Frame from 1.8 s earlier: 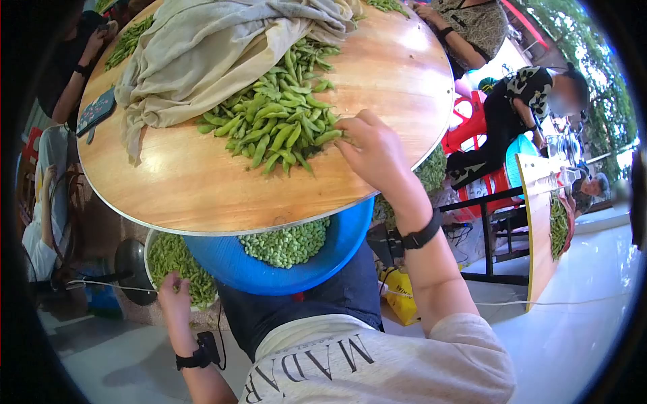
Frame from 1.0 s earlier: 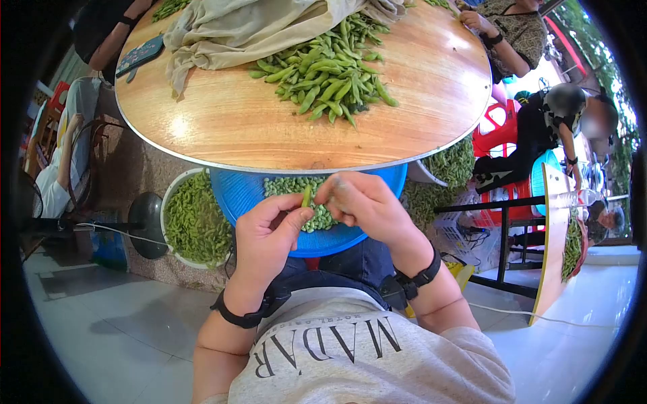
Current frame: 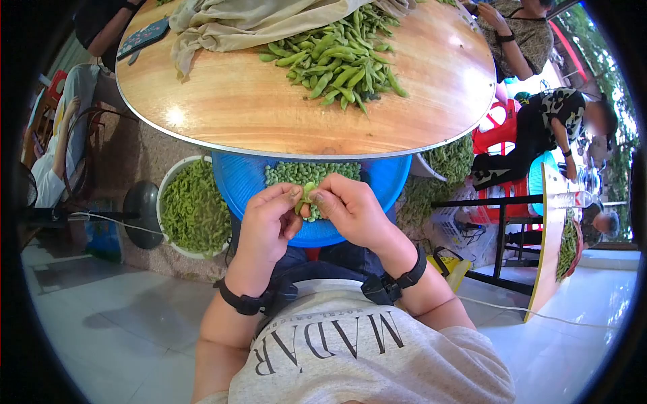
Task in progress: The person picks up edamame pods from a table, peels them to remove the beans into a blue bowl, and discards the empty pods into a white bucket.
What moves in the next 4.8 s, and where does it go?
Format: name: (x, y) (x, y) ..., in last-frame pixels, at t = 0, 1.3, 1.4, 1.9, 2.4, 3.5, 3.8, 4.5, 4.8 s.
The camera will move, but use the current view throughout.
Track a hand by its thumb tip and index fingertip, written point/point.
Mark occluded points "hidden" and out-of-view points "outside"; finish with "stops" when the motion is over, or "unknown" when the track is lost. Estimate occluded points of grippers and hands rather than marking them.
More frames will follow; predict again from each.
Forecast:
green edamame pod: (306, 195) (297, 201) (288, 199) (313, 198) (284, 182) hidden hidden hidden hidden
green edamame pod: (397, 87) (397, 87) (397, 87) (397, 87) (397, 87) (310, 216) (313, 212) (306, 212) (307, 217)
left hand: (295, 187)/(302, 196) (296, 198)/(294, 193) (291, 197)/(285, 190) (306, 201)/(307, 189) (277, 186)/(279, 181) (308, 238)/(302, 220) (310, 229)/(308, 216) (297, 208)/(302, 220) (301, 211)/(306, 220)
right hand: (316, 194)/(317, 202) (327, 182)/(320, 170) (328, 186)/(324, 167) (317, 203)/(324, 202) (333, 199)/(338, 193) (332, 202)/(326, 220) (325, 200)/(323, 223) (316, 216)/(320, 221) (312, 218)/(314, 209)

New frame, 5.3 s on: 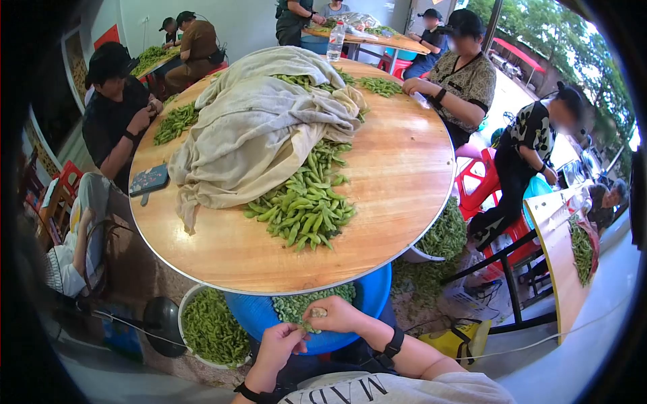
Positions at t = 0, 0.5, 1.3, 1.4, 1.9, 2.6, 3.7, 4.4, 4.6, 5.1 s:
green edamame pod: (304, 326) (301, 312) (306, 315) (311, 325) (300, 313) (215, 328) hidden hidden hidden hidden
green edamame pod: hidden hidden hidden hidden hidden hidden (295, 302) (297, 318) (295, 316) (298, 322)
left hand: (303, 329)/(306, 332) (297, 318)/(299, 320) (304, 323)/(306, 328) (307, 328)/(308, 333) (299, 321)/(302, 326) (216, 335)/(209, 324) (295, 313)/(295, 304) (296, 323)/(292, 318) (295, 321)/(296, 321) (292, 316)/(299, 318)
right hand: (311, 322)/(306, 318) (311, 309)/(318, 308) (312, 315)/(311, 313) (310, 320)/(309, 318) (300, 320)/(304, 317) (334, 280)/(338, 272) (310, 292)/(310, 309) (298, 306)/(305, 324) (298, 309)/(305, 323) (305, 321)/(306, 323)

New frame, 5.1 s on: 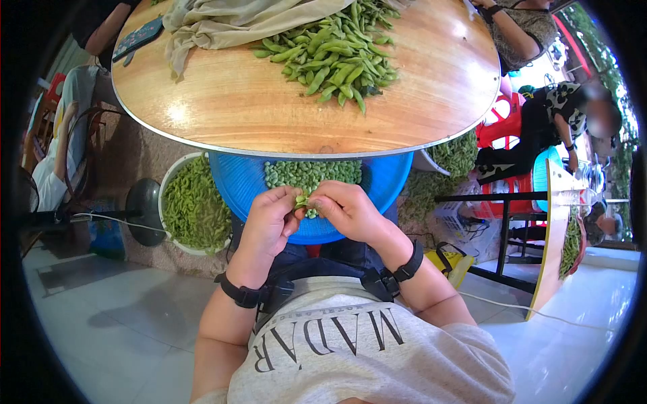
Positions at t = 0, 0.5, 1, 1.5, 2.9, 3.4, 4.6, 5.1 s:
green edamame pod: (302, 201) (293, 202) (293, 196) (270, 188) hidden hidden hidden hidden
green edamame pod: (359, 100) (359, 100) (359, 100) (359, 100) (309, 202) (307, 197) (310, 197) (314, 198)
left hand: (295, 192)/(304, 197) (292, 201)/(288, 184) (291, 205)/(290, 190) (264, 194)/(263, 184) (306, 212)/(304, 200) (298, 199)/(305, 196) (307, 199)/(308, 192) (306, 198)/(303, 186)
right hand: (313, 201)/(312, 204) (310, 194)/(315, 184) (304, 210)/(308, 208) (318, 183)/(320, 178) (318, 188)/(313, 210) (312, 188)/(314, 204) (317, 209)/(323, 203) (326, 192)/(318, 190)

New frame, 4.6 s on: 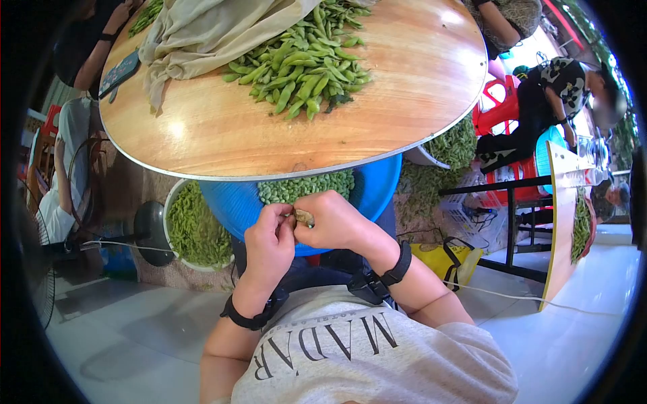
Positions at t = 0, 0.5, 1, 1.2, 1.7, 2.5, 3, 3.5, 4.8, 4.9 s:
green edamame pod: (290, 215) (296, 215) (290, 213) (291, 211) (294, 204) (204, 222) hidden hidden hidden hidden
green edamame pod: (312, 108) (312, 108) (312, 108) (312, 108) (312, 108) (312, 108) (312, 104) (289, 201) (284, 220) (285, 219)
left hand: (289, 216)/(288, 209) (288, 216)/(285, 203) (288, 213)/(283, 202) (290, 210)/(287, 201) (295, 209)/(293, 197) (208, 226)/(206, 216) (223, 214)/(226, 199) (286, 215)/(288, 200) (282, 228)/(277, 219) (282, 227)/(277, 218)
right hand: (299, 225)/(305, 219) (307, 207)/(301, 205) (297, 218)/(300, 214) (299, 217)/(302, 213) (300, 209)/(304, 208) (323, 213)/(319, 202) (331, 106)/(327, 94) (318, 174)/(313, 193) (284, 206)/(290, 229) (288, 199)/(290, 226)

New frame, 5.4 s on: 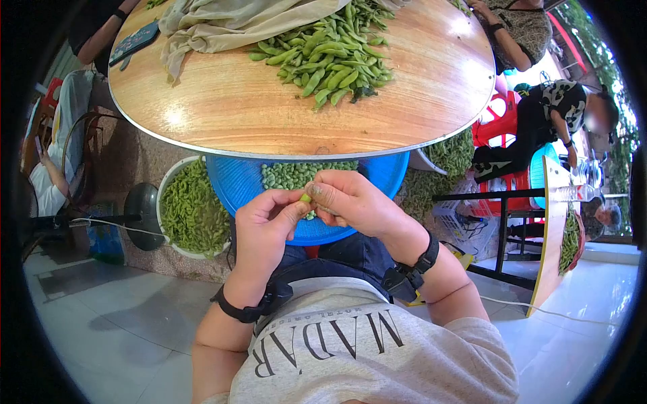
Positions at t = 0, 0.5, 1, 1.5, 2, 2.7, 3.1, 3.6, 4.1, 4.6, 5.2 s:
green edamame pod: (305, 199) (311, 197) (294, 194) (205, 208) hidden hidden hidden hidden hidden hidden hidden
green edamame pod: (339, 97) (339, 97) (339, 97) (337, 95) (330, 137) (317, 171) (316, 182) (311, 180) (308, 188) (312, 193) (313, 188)
left hand: (303, 203)/(303, 196) (301, 189)/(309, 193) (299, 195)/(305, 200) (209, 204)/(206, 196) (319, 147)/(333, 146) (312, 181)/(315, 166) (312, 197)/(309, 186) (303, 190)/(307, 185) (298, 182)/(302, 189) (301, 193)/(305, 195) (305, 198)/(306, 192)
right hand: (312, 184)/(314, 206) (316, 182)/(320, 201) (307, 204)/(313, 198) (341, 109)/(352, 101) (349, 140)/(350, 131) (347, 163)/(335, 184) (330, 169)/(331, 196) (317, 177)/(317, 189) (310, 197)/(323, 195) (323, 191)/(322, 184) (319, 195)/(316, 195)

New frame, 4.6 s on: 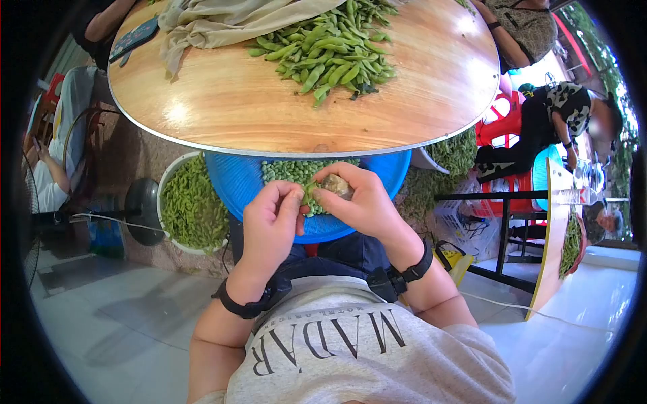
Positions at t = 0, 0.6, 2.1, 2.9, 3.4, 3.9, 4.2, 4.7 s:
green edamame pod: hidden hidden hidden hidden (351, 78) (322, 120) (328, 155) (310, 164)
left hand: (298, 192)/(303, 194) (302, 196)/(304, 190) (179, 205)/(178, 199) (193, 165)/(193, 153) (260, 141)/(267, 127) (320, 133)/(317, 123) (324, 168)/(315, 154) (307, 175)/(307, 174)
right hand: (321, 191)/(319, 183) (316, 194)/(314, 194) (382, 93)/(384, 85) (416, 123)/(418, 115) (357, 66)/(350, 57) (366, 93)/(342, 113) (342, 135)/(345, 169) (318, 156)/(322, 172)

